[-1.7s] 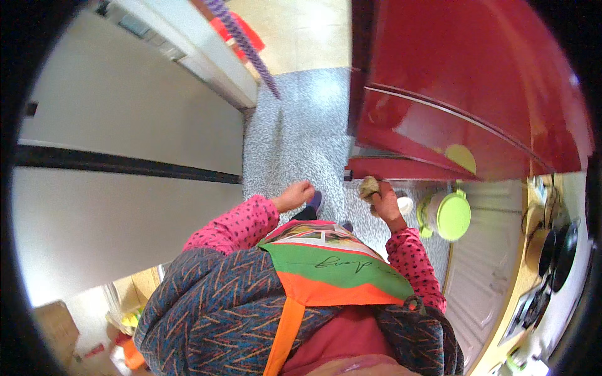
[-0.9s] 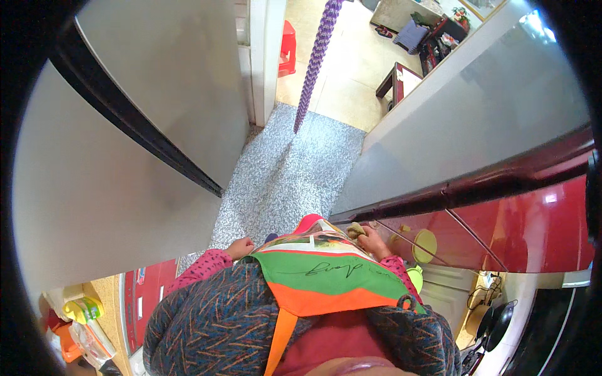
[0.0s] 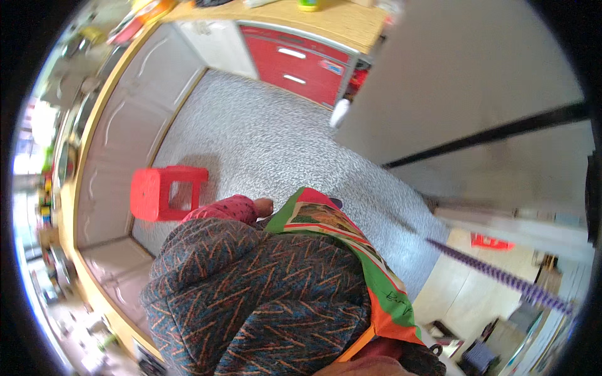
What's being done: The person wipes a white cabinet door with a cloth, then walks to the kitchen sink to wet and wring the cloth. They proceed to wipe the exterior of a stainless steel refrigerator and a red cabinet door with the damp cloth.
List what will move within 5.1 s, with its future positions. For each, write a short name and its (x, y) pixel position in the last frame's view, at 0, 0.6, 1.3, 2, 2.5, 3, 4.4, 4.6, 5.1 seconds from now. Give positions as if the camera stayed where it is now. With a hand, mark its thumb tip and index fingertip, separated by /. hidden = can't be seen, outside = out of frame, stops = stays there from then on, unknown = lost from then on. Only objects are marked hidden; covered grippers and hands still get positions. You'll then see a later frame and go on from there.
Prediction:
red plastic stool: (167, 193) (167, 193) (160, 160) (152, 158) (156, 176) (169, 190) (214, 128) (239, 127) (254, 130)
left hand: (271, 210)/(268, 212) (252, 218)/(251, 218) (177, 171)/(175, 168) (178, 169)/(173, 162) (192, 194)/(189, 188) (186, 221)/(183, 225) (214, 162)/(212, 145) (236, 158)/(240, 146) (218, 169)/(222, 165)
right hand: (380, 288)/(378, 284) (350, 253)/(348, 253) (302, 215)/(304, 222) (298, 205)/(299, 209) (308, 187)/(309, 192) (309, 179)/(311, 183) unknown

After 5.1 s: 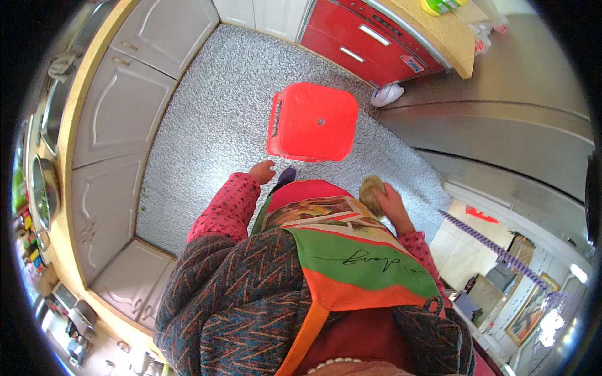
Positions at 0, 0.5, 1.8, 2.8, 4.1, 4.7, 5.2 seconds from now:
olive-brown cloth: (371, 193) (323, 137) (323, 137) hidden hidden hidden hidden
red plastic stool: (313, 122) (312, 122) (349, 92) stops
left hand: (274, 173)/(273, 164) (294, 154)/(280, 141) (387, 183)/(385, 178) (465, 248)/(465, 248) (497, 216)/(502, 209) (500, 217)/(506, 208) (491, 209)/(485, 206)
right hand: (374, 191)/(377, 188) (377, 225)/(378, 218) (395, 263)/(395, 259) (438, 242)/(432, 241) (440, 270)/(437, 268) (472, 259)/(470, 258) (480, 245)/(478, 244)

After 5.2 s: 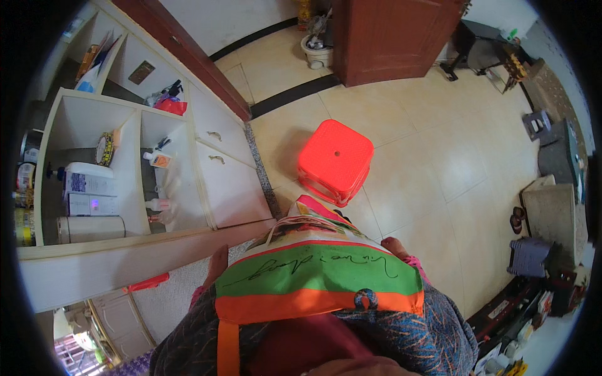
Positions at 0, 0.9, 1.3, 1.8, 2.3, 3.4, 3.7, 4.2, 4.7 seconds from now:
left hand: (226, 247)/(227, 248) (231, 253)/(225, 246) (256, 215)/(254, 211) (255, 187)/(254, 188) (254, 144)/(254, 146) (237, 82)/(239, 84) (236, 75)/(236, 78) (243, 28)/(245, 31) outside
right hand: (380, 243)/(379, 243) (389, 228)/(389, 227) (392, 202)/(391, 204) (381, 133)/(380, 137) (380, 113)/(379, 115) (328, 38)/(331, 42) (323, 21)/(327, 23) (324, 23)/(326, 27) (320, 20)/(321, 25)

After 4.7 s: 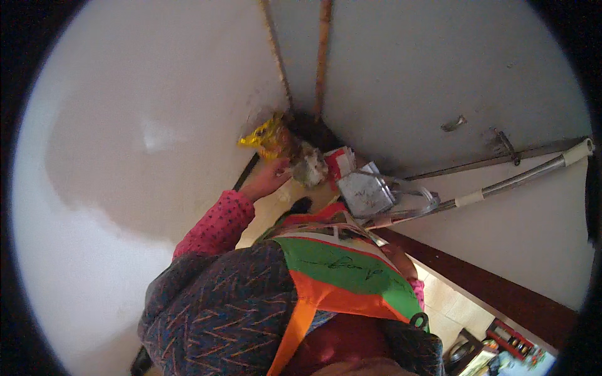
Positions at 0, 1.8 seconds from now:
wooden-handled broom: (322, 70) outside
left hand: (289, 176)/(288, 159) outside
right hand: (380, 252)/(379, 252) (326, 290)/(339, 275)

